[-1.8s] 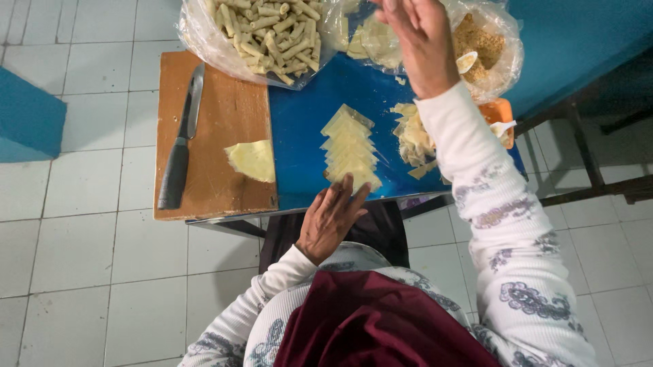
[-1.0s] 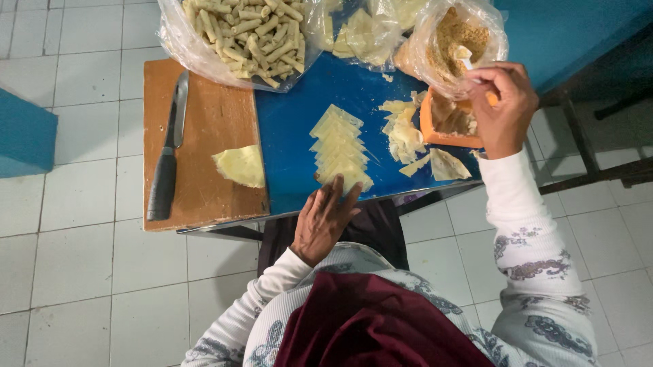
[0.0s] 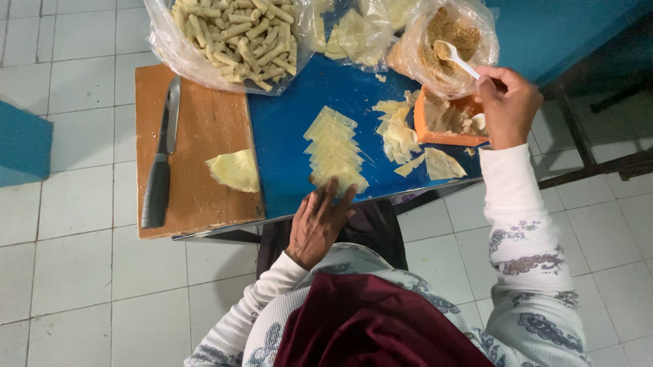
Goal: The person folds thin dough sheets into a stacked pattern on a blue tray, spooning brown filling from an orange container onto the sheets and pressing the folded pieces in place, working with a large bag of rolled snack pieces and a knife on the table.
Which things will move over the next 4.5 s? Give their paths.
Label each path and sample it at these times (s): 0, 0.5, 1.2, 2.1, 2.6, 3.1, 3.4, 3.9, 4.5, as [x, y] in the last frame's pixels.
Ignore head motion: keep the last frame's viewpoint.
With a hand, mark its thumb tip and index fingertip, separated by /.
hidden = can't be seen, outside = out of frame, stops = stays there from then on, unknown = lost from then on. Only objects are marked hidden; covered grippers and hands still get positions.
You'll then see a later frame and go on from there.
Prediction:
white plastic spoon: [456, 58] [380, 141] [355, 181] [437, 50] stops
left hand: [351, 212]/[353, 185] [326, 192]/[309, 182] [324, 187]/[320, 186] [335, 188]/[330, 179] [338, 197]/[334, 181] [341, 202]/[336, 183] [339, 203]/[341, 191] [331, 180]/[336, 175] [337, 181]/[339, 178]
right hand: [481, 75]/[479, 66] [419, 153]/[409, 146] [398, 190]/[387, 183] [413, 126]/[403, 120] [370, 182]/[371, 176] [358, 190]/[355, 178] [355, 180]/[356, 174] [353, 179]/[348, 171] [346, 177]/[347, 169]

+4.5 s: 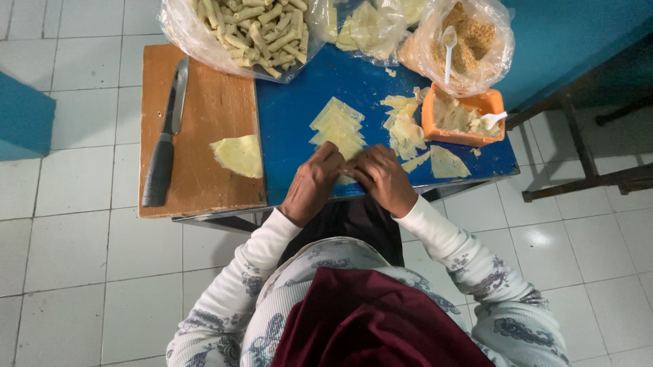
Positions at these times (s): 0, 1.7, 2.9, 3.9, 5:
white plastic spoon: [449, 48] hidden [466, 71] [355, 165] [367, 160]
left hand: [340, 174]/[341, 171] [359, 199]/[360, 170] [354, 200]/[355, 174] [321, 173]/[316, 171] [324, 173]/[325, 163]

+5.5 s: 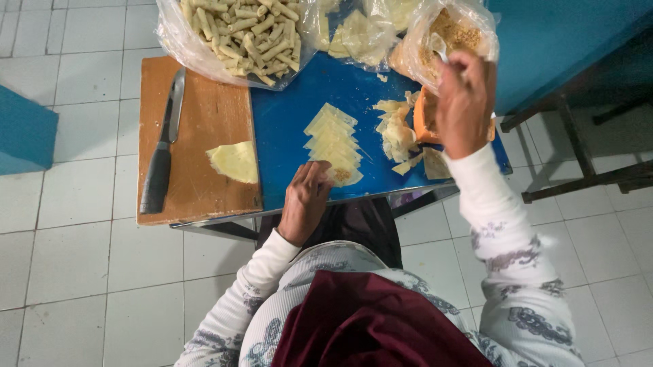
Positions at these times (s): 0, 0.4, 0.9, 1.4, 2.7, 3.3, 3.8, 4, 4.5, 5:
thin triangular dough sheet: [340, 171] [341, 173] [337, 175] [339, 169] [337, 166] [336, 166] [331, 153] [332, 151] [335, 147] hidden
left hand: [329, 182]/[328, 167] [332, 190]/[329, 168] [334, 190]/[330, 169] [332, 179]/[333, 172] [332, 166]/[330, 165] [332, 167]/[330, 159] [340, 192]/[337, 165] [344, 193]/[339, 166] [348, 194]/[343, 166] [350, 195]/[350, 166]
right hand: [442, 85]/[433, 72] [367, 178]/[362, 167] [358, 186]/[352, 169] [351, 167]/[349, 163] [345, 167]/[343, 160] [352, 171]/[344, 158] [357, 154]/[332, 135] [348, 153]/[329, 130] [343, 148]/[329, 132] unknown

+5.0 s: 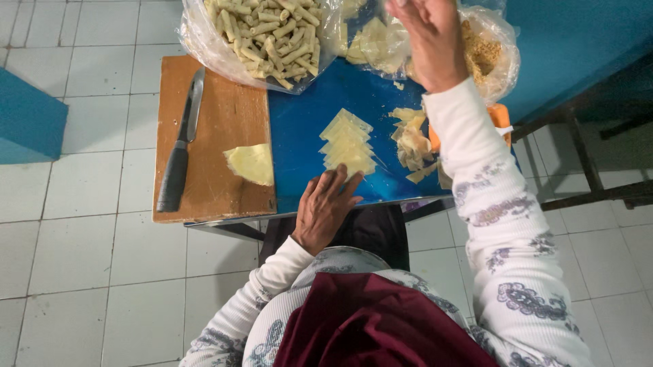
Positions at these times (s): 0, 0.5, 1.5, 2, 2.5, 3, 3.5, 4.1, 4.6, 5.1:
white plastic spoon: [459, 65] [459, 64] [472, 85] [463, 86] [356, 162] [358, 162] [359, 162] [361, 162] [455, 96] [465, 78]
left hand: [359, 200]/[360, 172] [357, 201]/[360, 174] [354, 200]/[357, 174] [337, 186]/[337, 172] [328, 177]/[319, 175] [325, 174]/[320, 170] [331, 175]/[324, 167] [332, 173]/[328, 165] [341, 184]/[333, 165] [339, 182]/[335, 168]

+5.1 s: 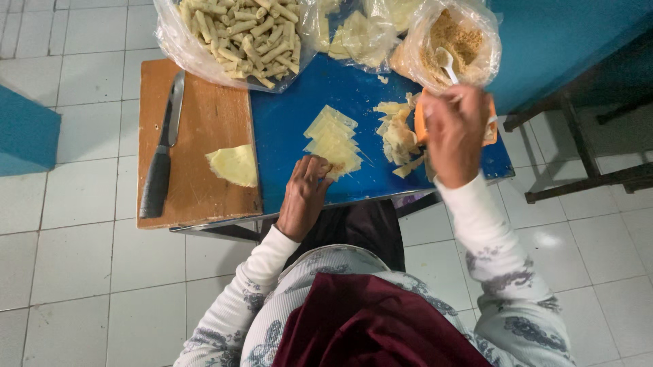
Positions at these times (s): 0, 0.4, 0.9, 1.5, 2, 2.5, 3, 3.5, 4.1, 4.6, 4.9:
thin triangular dough sheet: [340, 163] [340, 163] [339, 163] [339, 165] [335, 164] [332, 166] [332, 163] [335, 162] [332, 162] [331, 156] [333, 145]
left hand: [330, 179]/[325, 165] [327, 175]/[325, 165] [327, 174]/[327, 167] [328, 172]/[331, 166] [326, 162]/[327, 162] [332, 169]/[331, 163] [325, 158]/[326, 158] [332, 162]/[336, 155] [331, 157]/[330, 155] [329, 182]/[330, 165] [339, 190]/[335, 164]
right hand: [434, 112]/[427, 105] [362, 174]/[366, 159] [360, 167]/[364, 164] [341, 178]/[341, 159] [341, 162]/[340, 157] [338, 168]/[339, 161] [339, 163]/[340, 160] [340, 166]/[339, 156] [340, 162]/[338, 152] [350, 157]/[334, 138] [350, 146]/[330, 122]

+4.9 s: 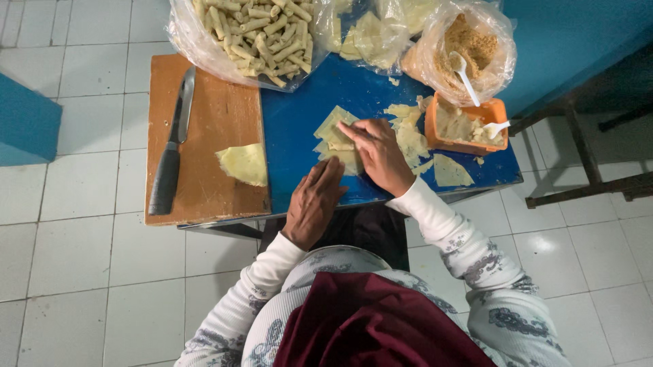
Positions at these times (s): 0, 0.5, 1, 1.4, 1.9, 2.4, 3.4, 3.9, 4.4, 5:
white plastic spoon: [463, 73] [463, 73] [461, 72] [460, 72] [471, 70] [467, 73] [462, 79] [358, 160] [359, 164] [464, 50]
thin triangular dough sheet: [341, 146] [348, 120] hidden hidden hidden hidden hidden hidden hidden hidden
left hand: [344, 191]/[341, 165] [348, 189]/[343, 163] [352, 190]/[349, 166] [349, 193]/[347, 169] [348, 193]/[345, 168] [347, 192]/[346, 168] [330, 170]/[318, 164] [324, 168]/[319, 167] [327, 163]/[324, 166] [335, 168]/[333, 158]
right hand: [357, 147]/[338, 122] [347, 118]/[342, 95] [435, 8]/outside [462, 99]/[475, 82] [485, 88]/[485, 83] [482, 86]/[483, 79] [480, 96]/[478, 88] [381, 166]/[376, 159] [389, 172]/[380, 166] [477, 72]/[474, 62]

